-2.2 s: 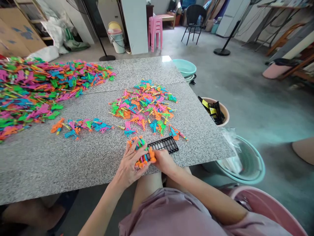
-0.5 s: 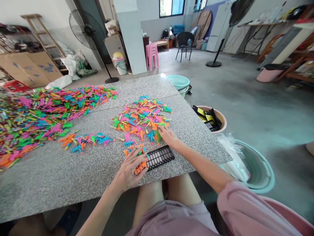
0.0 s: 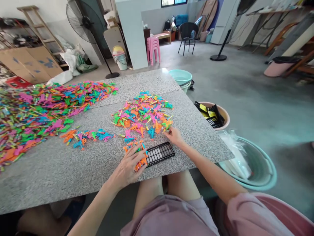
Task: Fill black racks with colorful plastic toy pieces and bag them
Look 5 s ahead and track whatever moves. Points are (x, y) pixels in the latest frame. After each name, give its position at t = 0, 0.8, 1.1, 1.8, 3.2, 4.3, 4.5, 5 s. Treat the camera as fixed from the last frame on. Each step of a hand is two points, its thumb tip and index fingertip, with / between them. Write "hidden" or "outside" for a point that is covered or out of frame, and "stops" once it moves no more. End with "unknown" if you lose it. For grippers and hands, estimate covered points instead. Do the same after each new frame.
green and orange toy gun: (166, 127) (148, 160) (149, 158) (149, 158) (149, 158) hidden hidden hidden
orange toy gun: (158, 127) (158, 127) (161, 130) (151, 144) (148, 148) hidden hidden hidden
blue toy gun: (152, 132) (152, 132) (152, 132) (152, 132) (155, 126) (154, 155) stops
left hand: (144, 164)/(149, 155) (149, 163)/(152, 151) (149, 162)/(151, 154) (148, 161)/(150, 154) (150, 167)/(153, 152) (154, 167)/(154, 151) (153, 160)/(153, 151) (151, 160)/(153, 149)
right hand: (165, 133)/(165, 132) (152, 164)/(150, 162) (161, 138)/(165, 134) (146, 150)/(146, 146) (158, 130)/(155, 129) (155, 161)/(153, 159) (154, 161)/(152, 160) (156, 163)/(155, 164)

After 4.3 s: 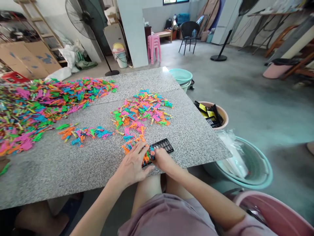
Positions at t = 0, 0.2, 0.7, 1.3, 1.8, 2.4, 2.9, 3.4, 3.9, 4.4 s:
blue toy gun: (152, 153) (151, 152) (152, 152) (151, 154) (144, 159) (144, 159) hidden hidden hidden hidden
orange and green toy gun: hidden hidden (160, 122) (160, 122) (160, 120) (151, 141) (143, 144) (145, 149) (145, 149) hidden
pink and orange toy gun: hidden hidden (140, 129) (140, 129) (140, 129) (140, 129) (140, 129) (146, 136) (167, 137) (149, 155)
left hand: (152, 164)/(152, 148) (151, 158)/(151, 148) (150, 157)/(151, 146) (151, 156)/(154, 146) (146, 165)/(148, 154) (145, 160)/(148, 154) (146, 160)/(148, 154) (143, 160)/(148, 155) (143, 160)/(148, 155) (143, 160)/(149, 152)
right hand: (153, 159)/(152, 157) (152, 159)/(151, 157) (154, 160)/(153, 161) (153, 159)/(150, 158) (170, 122)/(165, 120) (147, 148)/(146, 146) (146, 143)/(141, 143) (146, 133)/(145, 134) (159, 147)/(158, 146) (151, 162)/(150, 161)

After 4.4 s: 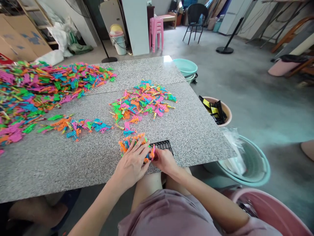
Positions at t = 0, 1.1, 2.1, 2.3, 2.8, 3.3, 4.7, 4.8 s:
pink and orange toy gun: (152, 153) (151, 161) (151, 161) (151, 161) (151, 161) (151, 161) hidden hidden
pink and blue toy gun: hidden (149, 112) (155, 142) (152, 142) (151, 143) (151, 143) hidden hidden
orange and pink toy gun: hidden hidden (167, 103) (167, 103) (164, 105) (165, 149) (153, 162) (153, 162)
left hand: (147, 160)/(152, 151) (150, 163)/(153, 156) (150, 162)/(153, 156) (151, 162)/(155, 154) (147, 162)/(153, 157) (150, 163)/(154, 157) (147, 162)/(159, 154) (148, 163)/(159, 154)
right hand: (154, 160)/(152, 159) (151, 118)/(155, 113) (152, 145)/(149, 144) (149, 145)/(145, 143) (171, 110)/(166, 106) (157, 160)/(160, 148) (152, 114)/(145, 104) (151, 118)/(143, 109)

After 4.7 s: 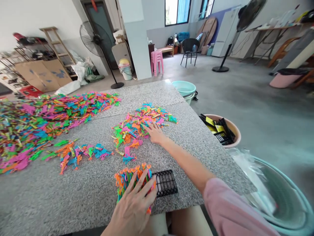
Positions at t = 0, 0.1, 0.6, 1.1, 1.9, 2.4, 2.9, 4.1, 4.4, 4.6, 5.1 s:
green and pink toy gun: (147, 130) (146, 131) (159, 151) (171, 167) (158, 181) (158, 181) (158, 181) (158, 181) (158, 181) (158, 181) (155, 179)
left hand: (145, 200)/(158, 188) (146, 200)/(158, 188) (151, 201)/(159, 191) (150, 200)/(159, 189) (149, 202)/(158, 178) (149, 202)/(158, 188) (147, 204)/(161, 192) (148, 202)/(158, 184) (147, 204)/(158, 186) (148, 204)/(159, 196) (148, 203)/(158, 192)
right hand: (153, 137)/(145, 127) (152, 140)/(144, 132) (166, 144)/(164, 145) (159, 175)/(160, 169) (162, 189)/(159, 183) (155, 200)/(155, 201) (156, 201)/(152, 202) (154, 200)/(154, 200) (155, 204)/(152, 202) (157, 205)/(154, 203) (157, 188)/(157, 195)

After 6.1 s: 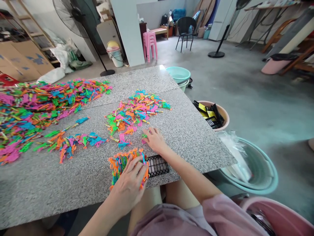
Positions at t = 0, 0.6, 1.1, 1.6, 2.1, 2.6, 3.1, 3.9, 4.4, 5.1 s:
green and pink toy gun: (146, 138) (151, 133) (151, 133) (169, 142) (179, 185) (186, 189) (187, 189) (189, 173) (148, 156) (147, 156)
left hand: (143, 178)/(150, 168) (144, 178)/(152, 168) (144, 179)/(152, 168) (178, 213)/(174, 185) (180, 182)/(178, 180) (185, 185)/(181, 182) (189, 184)/(184, 182) (167, 190)/(164, 169) (148, 179)/(152, 164) (144, 179)/(154, 165)
right hand: (147, 139)/(145, 133) (146, 161)/(144, 160) (153, 138)/(152, 136) (165, 149)/(172, 142) (191, 187)/(182, 180) (197, 190)/(196, 184) (195, 192)/(196, 193) (182, 169)/(177, 167) (146, 159)/(144, 157) (147, 129)/(147, 124)

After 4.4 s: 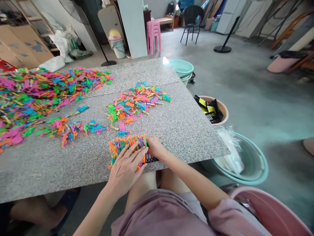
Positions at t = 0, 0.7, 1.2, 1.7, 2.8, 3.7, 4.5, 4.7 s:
pink and green toy gun: hidden (143, 108) (148, 123) (154, 152) (141, 156) (141, 156) hidden hidden
pink and orange toy gun: hidden hidden (139, 130) (139, 130) (139, 130) (145, 144) stops
blue and pink toy gun: (123, 129) (123, 129) (123, 129) (123, 129) (123, 129) (123, 129) (122, 129) (135, 127)
right hand: (144, 146)/(141, 145) (146, 119)/(145, 114) (155, 133)/(156, 132) (149, 160)/(150, 160) (144, 141)/(144, 138) (143, 146)/(139, 143) (128, 134)/(126, 129) (142, 127)/(139, 126)

